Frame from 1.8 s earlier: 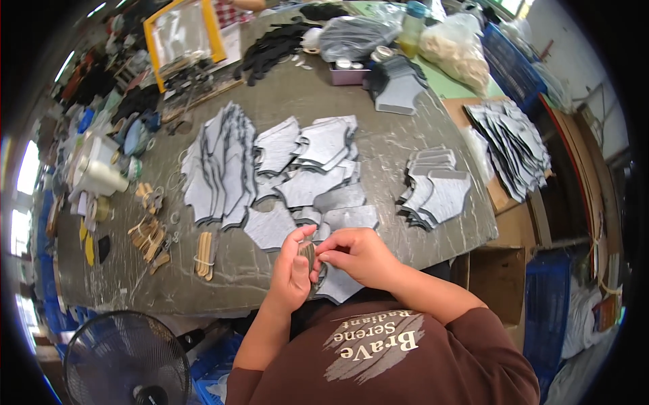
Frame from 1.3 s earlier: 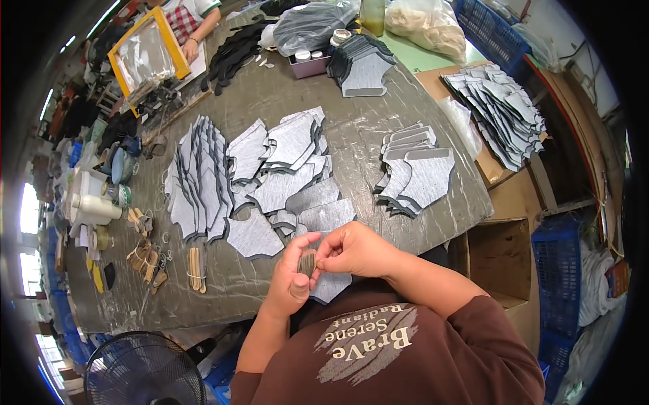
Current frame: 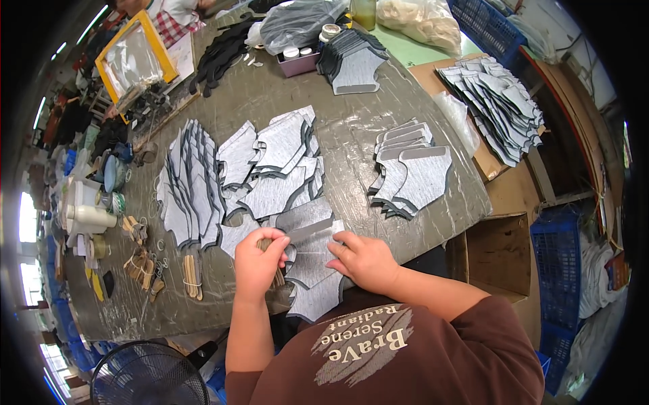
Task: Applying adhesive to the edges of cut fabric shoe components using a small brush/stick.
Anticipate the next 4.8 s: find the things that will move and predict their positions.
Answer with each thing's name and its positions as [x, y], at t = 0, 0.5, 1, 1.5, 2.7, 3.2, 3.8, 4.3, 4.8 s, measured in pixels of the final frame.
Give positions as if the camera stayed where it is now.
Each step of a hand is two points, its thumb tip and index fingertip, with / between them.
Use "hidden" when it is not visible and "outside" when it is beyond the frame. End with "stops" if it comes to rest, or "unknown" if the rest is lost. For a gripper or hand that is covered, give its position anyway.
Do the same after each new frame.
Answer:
gray fabric shoe piece: [314, 253] [314, 254] [312, 255] [314, 260] [404, 197] [422, 186] [422, 183] [414, 187] [406, 189]
dark gray adhesive strip: [310, 230] [317, 230] [316, 230] [312, 238] [400, 179] [424, 163] [421, 163] [412, 167] [410, 168]
right hand: [332, 267]/[331, 249] [331, 268]/[332, 253] [332, 267]/[333, 252] [335, 239]/[337, 227] [415, 179]/[421, 165] [442, 188]/[450, 178] [441, 188]/[447, 179] [427, 191]/[438, 177] [409, 195]/[417, 179]

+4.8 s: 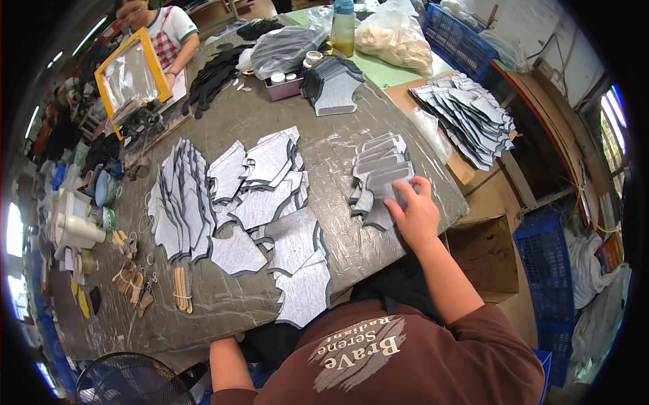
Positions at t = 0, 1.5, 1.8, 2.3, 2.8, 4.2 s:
bundle of tan-backed adhesive strips: hidden hidden hidden hidden [305, 293] [270, 307]
gray fabric shoe piece: [385, 196] [373, 177] stops
gray fabric shoe piece: [292, 239] [328, 212] [309, 283] hidden hidden [309, 287]
gray fabric shoe piece: [303, 295] [304, 278] hidden hidden hidden hidden
dark gray adhesive strip: [388, 177] [381, 163] stops
left hand: [218, 303]/[216, 297] [306, 310]/[296, 291] [282, 291]/[273, 279] [341, 307]/[303, 255] [336, 306]/[309, 259] [274, 277]/[272, 277]
right hand: [389, 204]/[395, 188] [337, 200]/[337, 192] [325, 263]/[326, 244] [312, 295]/[314, 291] [316, 297]/[314, 299] [344, 249]/[344, 248]

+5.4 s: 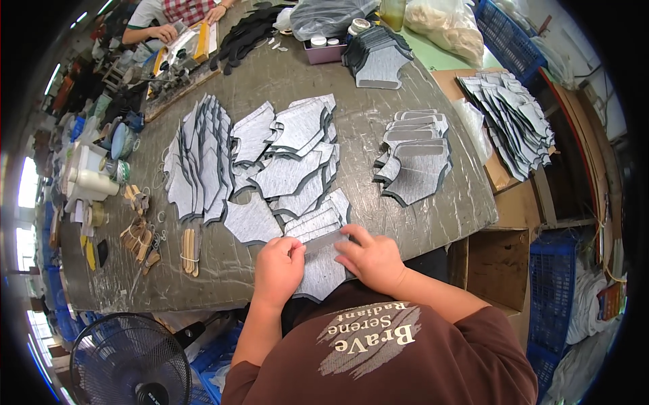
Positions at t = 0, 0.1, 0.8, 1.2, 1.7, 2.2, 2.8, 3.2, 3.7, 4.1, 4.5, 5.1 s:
bundle of tan-backed adhesive strips: hidden hidden [266, 269] [271, 274] [278, 280] [285, 287] [281, 276] [281, 275] [278, 275] [276, 274] [287, 271] [303, 267]
gray fabric shoe piece: [322, 268] [322, 268] [394, 205] [411, 195] [411, 195] [411, 195] [411, 195] [411, 195] [411, 195] hidden hidden hidden
gray fabric shoe piece: hidden hidden [319, 259] [319, 259] [319, 259] [319, 259] [317, 261] [318, 263] [318, 260] [382, 209] [404, 191] [404, 191]
dark gray adhesive strip: [323, 242] [322, 241] [396, 182] [411, 172] [411, 172] [411, 172] [411, 172] [411, 172] [411, 172] [411, 172] hidden hidden
dark gray adhesive strip: hidden hidden hidden hidden hidden [320, 266] [314, 236] [314, 235] [317, 234] [379, 189] [405, 167] [405, 167]
left hand: [301, 249]/[297, 250] [299, 250]/[296, 250] [268, 239]/[260, 222] [356, 290]/[325, 224] [354, 297]/[328, 226] [308, 264]/[307, 260] [294, 244]/[293, 245] [294, 242]/[293, 244] [293, 241]/[290, 241] [280, 240]/[281, 235] [348, 274]/[317, 220] [351, 286]/[321, 222]
right hand: [340, 261]/[340, 248] [339, 256]/[341, 241] [418, 185]/[417, 180] [328, 261]/[327, 257] [329, 270]/[327, 270] [343, 232]/[345, 238] [338, 257]/[334, 247] [341, 257]/[337, 249] [339, 235]/[339, 227] [408, 188]/[404, 179] [327, 252]/[324, 251] [321, 268]/[322, 268]

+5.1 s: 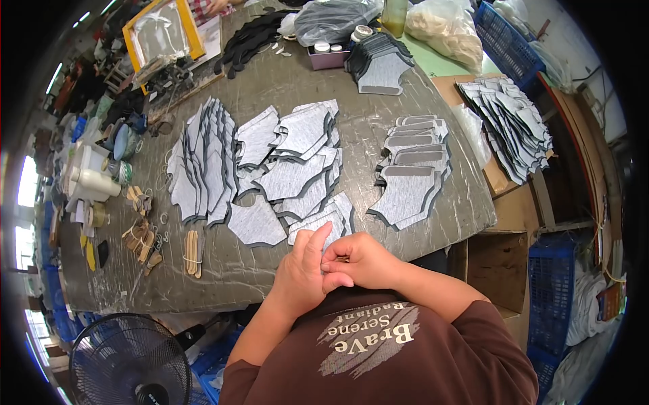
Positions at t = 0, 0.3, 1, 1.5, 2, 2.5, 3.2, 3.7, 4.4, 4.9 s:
bundle of tan-backed adhesive strips: [308, 268] [317, 266] [296, 292] [286, 279] [286, 278] [288, 278] [295, 284] hidden hidden hidden
gray fabric shoe piece: [321, 251] [321, 251] [321, 251] [321, 265] [321, 265] [322, 268] [403, 211] stops
dark gray adhesive strip: hidden hidden [342, 279] [319, 242] [318, 239] [316, 244] [402, 188] [409, 187] stops
tan backing paper scraps: hidden hidden [381, 226] [365, 230] [350, 234] [336, 238] [337, 250] [338, 259] [338, 259] [349, 274]
left hand: [354, 287]/[325, 224] [349, 283]/[328, 228] [317, 273]/[314, 274] [296, 248]/[296, 250] [297, 246]/[297, 249] [298, 253]/[295, 248] [306, 249]/[308, 240] [354, 284]/[325, 226] [350, 285]/[328, 228] [327, 262]/[328, 249]
right hand: [325, 270]/[325, 269] [325, 270]/[326, 272] [365, 229]/[371, 220] [347, 259]/[340, 248] [348, 258]/[343, 251] [334, 249]/[335, 233] [411, 191]/[410, 185] [326, 268]/[323, 266] [325, 269]/[324, 269] [332, 252]/[334, 257]

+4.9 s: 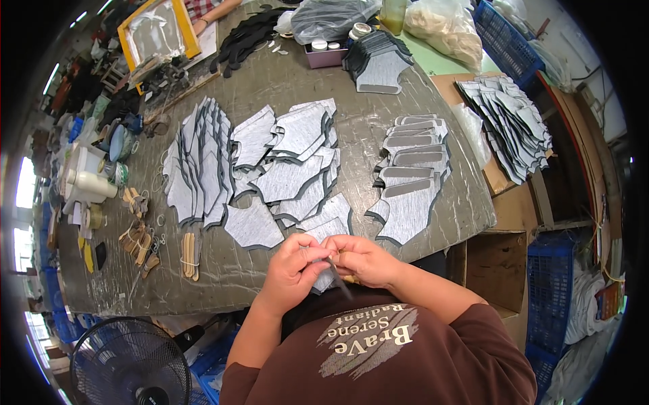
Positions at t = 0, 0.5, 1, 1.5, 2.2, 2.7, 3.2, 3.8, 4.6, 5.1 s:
gray fabric shoe piece: hidden [318, 259] [319, 260] [318, 258] [318, 260] [318, 260] [318, 262] [321, 265] [395, 212] [400, 208]
dark gray adhesive strip: [340, 280] [315, 235] [310, 236] [289, 229] [315, 235] [315, 234] [316, 235] [311, 241] [395, 185] [403, 183]
tan backing paper scraps: [347, 276] hidden hidden hidden hidden hidden hidden hidden hidden [337, 257]
left hand: [325, 264]/[325, 251] [289, 239]/[289, 244] [283, 238]/[282, 242] [265, 241]/[265, 244] [289, 240]/[289, 244] unknown
right hand: [329, 254]/[332, 260] [337, 248]/[338, 242] [344, 254]/[338, 248] [342, 254]/[337, 248] [343, 255]/[337, 247] [343, 255]/[337, 247] [344, 256]/[338, 249] [327, 250]/[328, 230] [402, 197]/[401, 187] [322, 266]/[321, 264]

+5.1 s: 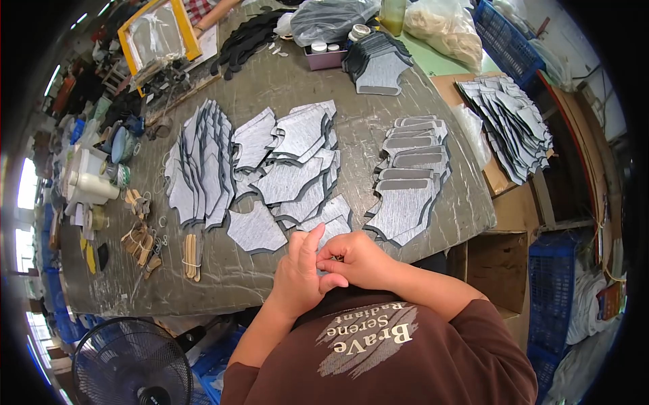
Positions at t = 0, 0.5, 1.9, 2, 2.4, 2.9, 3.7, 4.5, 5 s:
bundle of tan-backed adhesive strips: hidden [319, 266] [289, 290] [290, 291] [290, 292] hidden hidden [320, 289] [299, 298]
gray fabric shoe piece: hidden hidden [329, 273] [329, 272] [330, 271] [331, 271] [412, 202] stops
gray fabric shoe piece: [335, 211] [335, 211] [335, 211] [335, 211] [335, 211] [335, 211] [331, 236] stops
dark gray adhesive strip: hidden hidden [325, 249] [326, 249] [327, 247] [328, 248] [406, 183] stops
tan backing paper scraps: [338, 258] [338, 257] hidden hidden hidden [356, 256] hidden [354, 282] [383, 237]
left hand: [348, 286]/[318, 225] [347, 289]/[323, 228] [305, 253]/[304, 257] [305, 253]/[304, 257] [307, 254]/[305, 258] [304, 255]/[301, 253] [346, 283]/[322, 237] [332, 267]/[328, 248] [321, 268]/[317, 268]
right hand: [323, 267]/[321, 264] [323, 270]/[323, 272] [349, 267]/[345, 261] [349, 267]/[345, 260] [350, 265]/[347, 259] [346, 260]/[345, 245] [335, 265]/[332, 260] [328, 271]/[330, 272] [387, 210]/[389, 212]

